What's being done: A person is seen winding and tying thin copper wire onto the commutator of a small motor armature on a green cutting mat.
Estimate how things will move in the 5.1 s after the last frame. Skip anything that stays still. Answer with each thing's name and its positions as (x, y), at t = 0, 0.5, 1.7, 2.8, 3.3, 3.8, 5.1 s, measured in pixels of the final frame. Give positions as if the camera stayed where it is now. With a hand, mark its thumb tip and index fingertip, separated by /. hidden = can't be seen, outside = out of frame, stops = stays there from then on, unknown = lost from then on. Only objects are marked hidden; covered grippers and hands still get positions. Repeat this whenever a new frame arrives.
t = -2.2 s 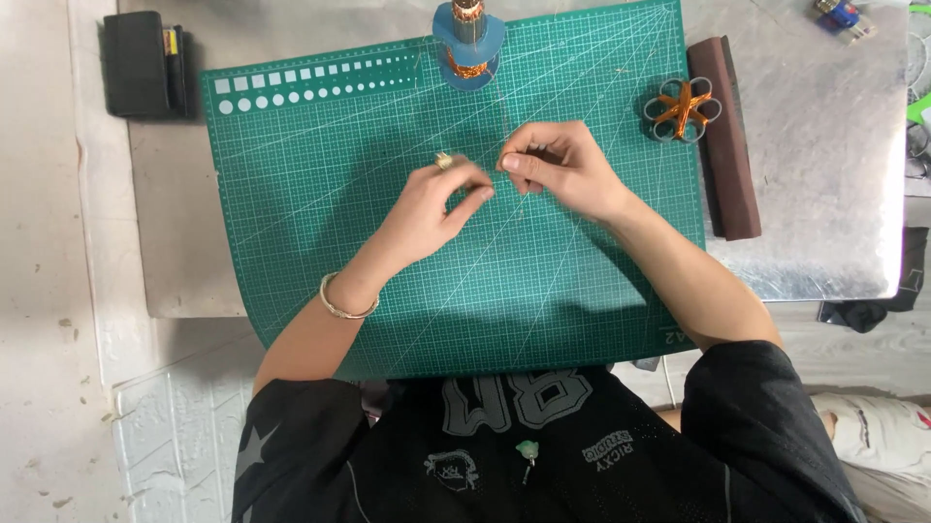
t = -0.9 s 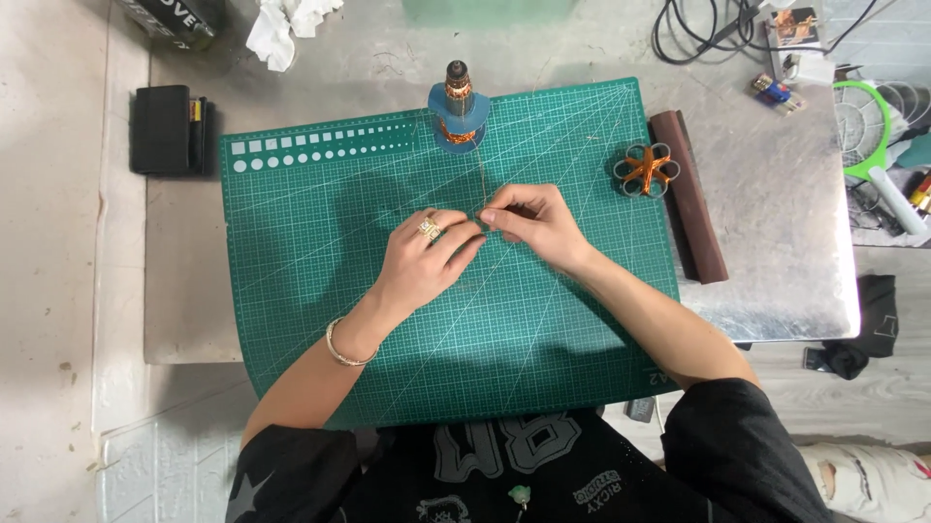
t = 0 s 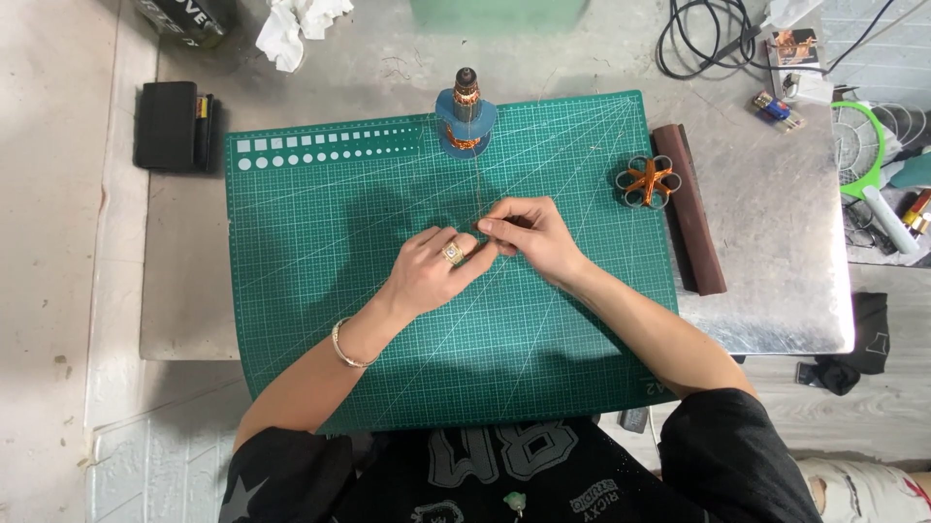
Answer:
thin copper wire: (480, 198) (480, 196) (499, 188) (486, 197) (478, 188) (470, 192) (467, 192)
left hand: (481, 245)/(496, 242) (484, 246)/(492, 249) (473, 233)/(475, 236) (482, 255)/(492, 262) (480, 227)/(485, 215) (474, 224)/(478, 226) (472, 225)/(478, 232)
right hand: (483, 223)/(487, 239) (484, 222)/(488, 238) (490, 223)/(484, 222) (481, 228)/(479, 226) (478, 241)/(475, 240) (479, 246)/(476, 244) (481, 234)/(480, 234)

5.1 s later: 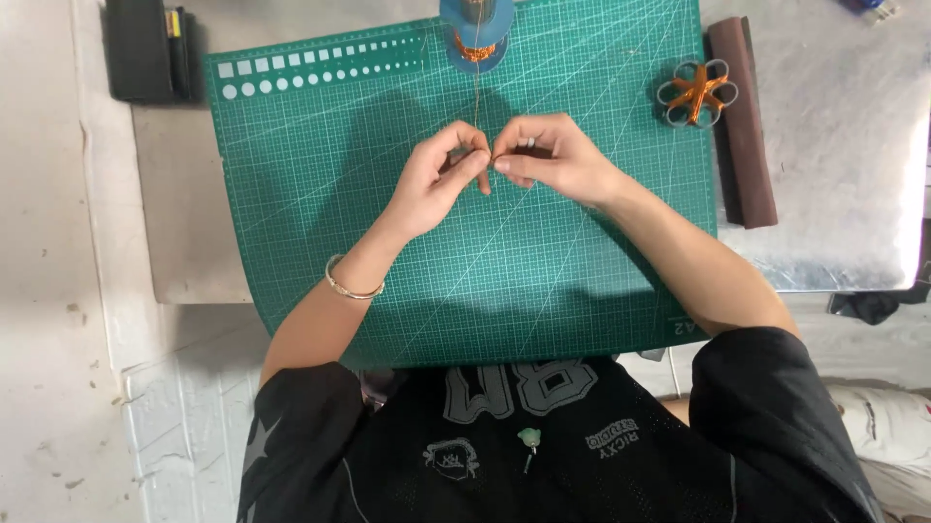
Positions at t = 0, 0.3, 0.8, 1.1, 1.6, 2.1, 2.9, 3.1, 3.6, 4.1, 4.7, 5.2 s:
thin copper wire: (477, 113) (468, 104) (471, 104) (467, 106) (464, 104) (491, 128) (488, 130) (489, 126) (484, 119) (493, 120) (502, 114) (503, 114)
left hand: (483, 154)/(491, 162) (476, 148)/(483, 157) (479, 146)/(482, 148) (478, 146)/(483, 146) (479, 149)/(481, 149) (493, 180)/(497, 172) (488, 184)/(496, 181) (487, 173)/(495, 173) (486, 171)/(500, 163) (488, 173)/(494, 175) (472, 162)/(477, 168) (477, 163)/(486, 167)
right hand: (495, 164)/(493, 164) (499, 165)/(498, 167) (493, 182)/(489, 183) (486, 202)/(480, 206) (472, 223)/(468, 219) (480, 220)/(469, 219) (490, 213)/(485, 220) (490, 201)/(492, 205) (491, 167)/(480, 159) (502, 164)/(495, 162) (524, 156)/(517, 168) (517, 150)/(517, 170)

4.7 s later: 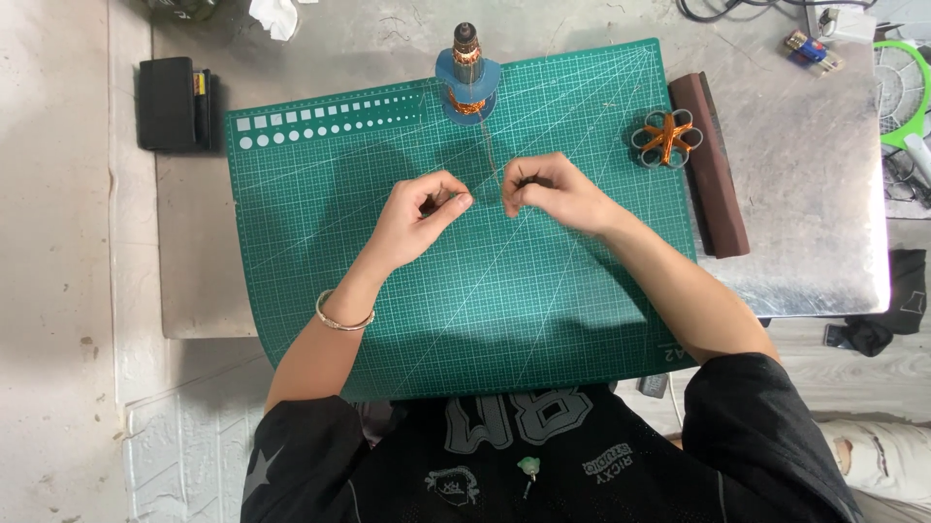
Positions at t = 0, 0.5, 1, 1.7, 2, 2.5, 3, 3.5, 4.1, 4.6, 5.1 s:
thin copper wire: (492, 157) (493, 157) (515, 135) (523, 125) (515, 130) (468, 156) (482, 157) (484, 159) (484, 155) (484, 150) (498, 144)
left hand: (466, 199)/(470, 205) (470, 200)/(478, 204) (450, 182)/(454, 192) (411, 156)/(409, 161) (414, 149)/(403, 115) (486, 197)/(486, 185) (483, 194)/(483, 194) (479, 195)/(483, 195) (484, 199)/(485, 203) (482, 204)/(483, 206) (479, 212)/(477, 215)
right hand: (513, 193)/(506, 204) (505, 188)/(506, 206) (522, 154)/(518, 173) (535, 138)/(532, 151) (518, 150)/(516, 160) (489, 187)/(484, 192) (493, 192)/(486, 197) (490, 194)/(490, 210) (492, 191)/(490, 203) (488, 189)/(485, 197) (495, 162)/(491, 176)

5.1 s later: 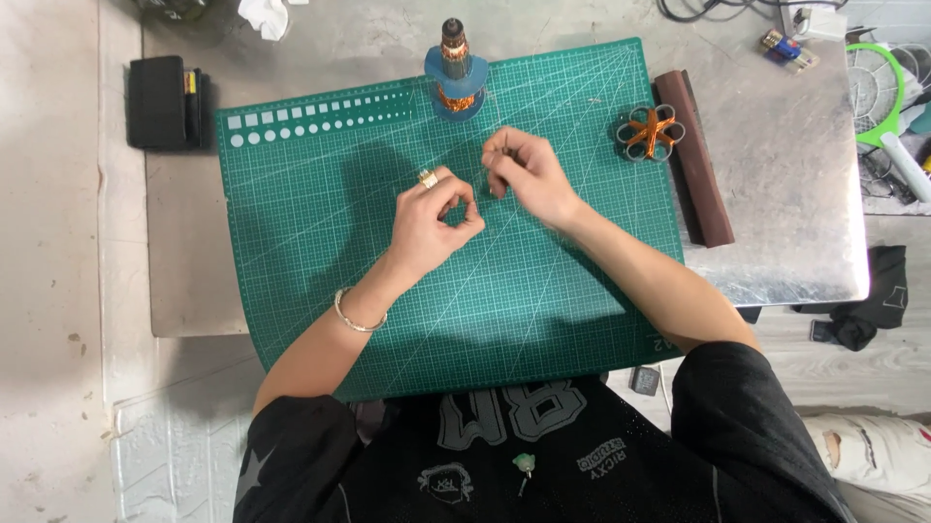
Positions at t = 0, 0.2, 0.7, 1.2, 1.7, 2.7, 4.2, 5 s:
thin copper wire: (487, 138) (494, 157) (497, 159) (489, 139) (481, 146) (468, 147) (453, 144) (424, 141)
left hand: (470, 206)/(468, 208) (469, 206)/(470, 210) (494, 219)/(492, 228) (478, 186)/(487, 187) (468, 178)/(470, 168) (474, 180)/(474, 177) (457, 173)/(463, 178) (420, 156)/(427, 160)
right hand: (485, 157)/(481, 170) (502, 137)/(498, 150) (503, 140)/(508, 153) (482, 170)/(480, 175) (482, 181)/(474, 182) (481, 187)/(475, 189) (493, 193)/(489, 196) (560, 127)/(556, 134)

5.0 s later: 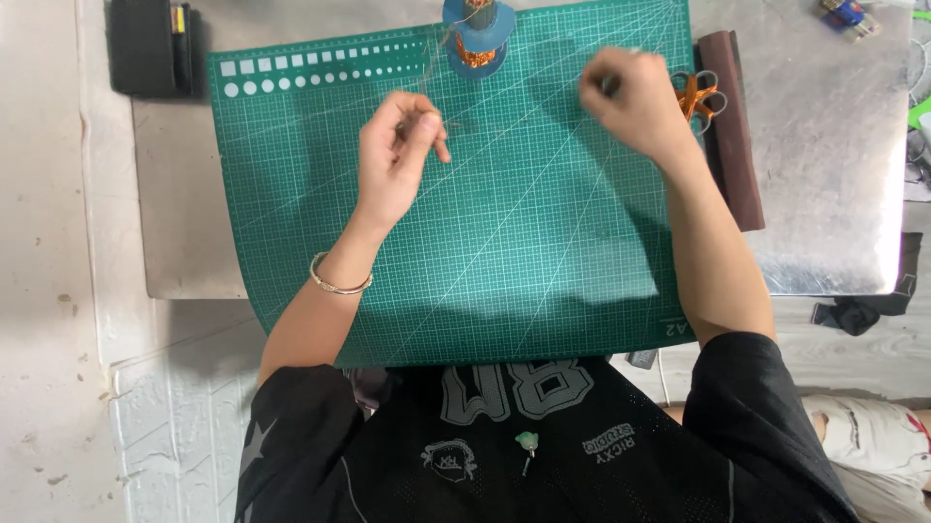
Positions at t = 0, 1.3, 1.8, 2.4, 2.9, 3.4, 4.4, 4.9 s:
thin copper wire: (436, 99) (483, 123) (485, 126) (484, 132) (486, 128) (483, 127) (475, 124) (475, 124)
left hand: (434, 117)/(441, 122) (482, 160)/(485, 166) (477, 162)/(481, 171) (487, 173)/(489, 174) (489, 166)/(492, 172) (488, 164)/(487, 170) (490, 168)/(487, 159) (489, 165)/(478, 164)
right hand: (590, 88)/(585, 95) (508, 156)/(511, 161) (508, 156)/(511, 158) (501, 163)/(503, 164) (499, 153)/(504, 161) (501, 152)/(506, 153) (492, 165)/(493, 163) (489, 169)/(484, 171)

